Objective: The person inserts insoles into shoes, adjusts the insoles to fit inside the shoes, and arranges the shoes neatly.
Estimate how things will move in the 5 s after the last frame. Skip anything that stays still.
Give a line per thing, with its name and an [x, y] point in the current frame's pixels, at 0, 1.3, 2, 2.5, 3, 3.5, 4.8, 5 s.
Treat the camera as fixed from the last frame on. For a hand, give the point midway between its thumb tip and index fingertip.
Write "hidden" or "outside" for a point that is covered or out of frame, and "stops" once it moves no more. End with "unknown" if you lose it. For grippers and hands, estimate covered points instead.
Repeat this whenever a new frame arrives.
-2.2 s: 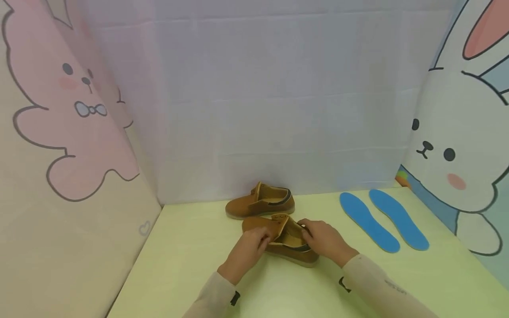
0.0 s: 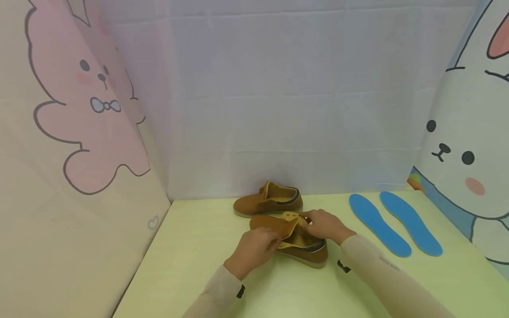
left hand: [279, 242] [268, 217] [260, 224] [262, 220] [279, 231] [285, 229] [285, 235] [287, 235]

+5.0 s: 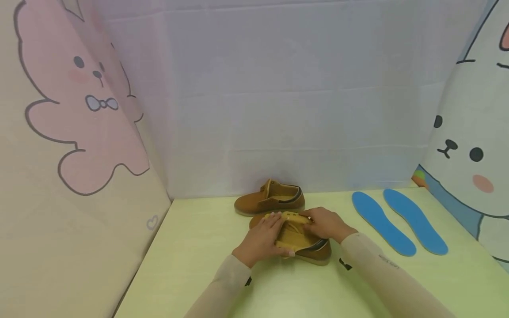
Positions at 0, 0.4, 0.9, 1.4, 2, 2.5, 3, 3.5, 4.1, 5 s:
blue insole: [384, 223] [384, 223] [384, 223] [384, 223] [384, 223] [383, 225] [384, 224] [383, 224] [380, 222] [372, 211]
right hand: [300, 221] [299, 220] [299, 214] [304, 213] [354, 193] [367, 205] [371, 221] [372, 221] [371, 223] [364, 211]

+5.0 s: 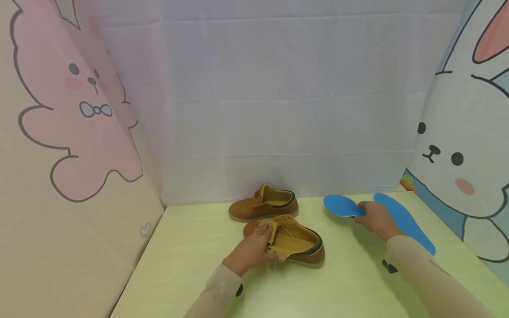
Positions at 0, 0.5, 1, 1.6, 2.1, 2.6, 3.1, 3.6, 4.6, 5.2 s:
blue insole: [363, 213] [351, 206] [333, 211] [321, 227] [316, 231] [309, 233] [303, 235] [294, 236] [284, 236] [281, 238]
right hand: [355, 213] [343, 205] [324, 213] [313, 231] [314, 236] [307, 239] [300, 239] [292, 239] [283, 239] [278, 240]

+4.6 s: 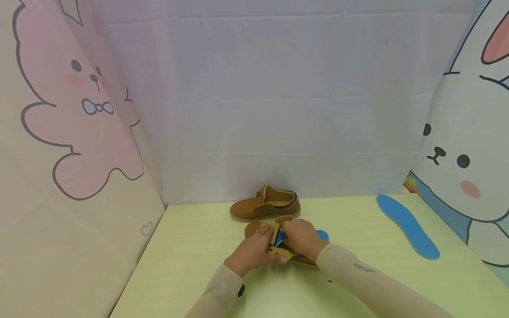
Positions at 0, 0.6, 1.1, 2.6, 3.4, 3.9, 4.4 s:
right hand: [285, 239] [280, 240] [279, 242] [279, 244] [281, 248] [288, 249] [290, 251]

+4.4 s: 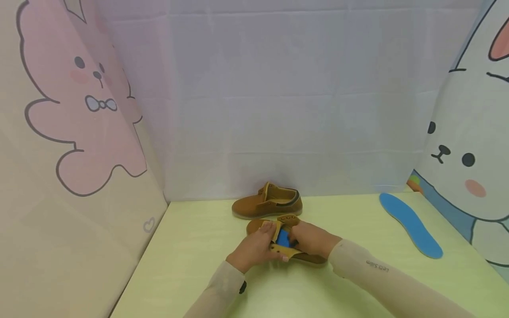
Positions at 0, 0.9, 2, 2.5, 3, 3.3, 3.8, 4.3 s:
right hand: [291, 249] [299, 251] [310, 246] [308, 240] [311, 244] [309, 246] [311, 248] [305, 245]

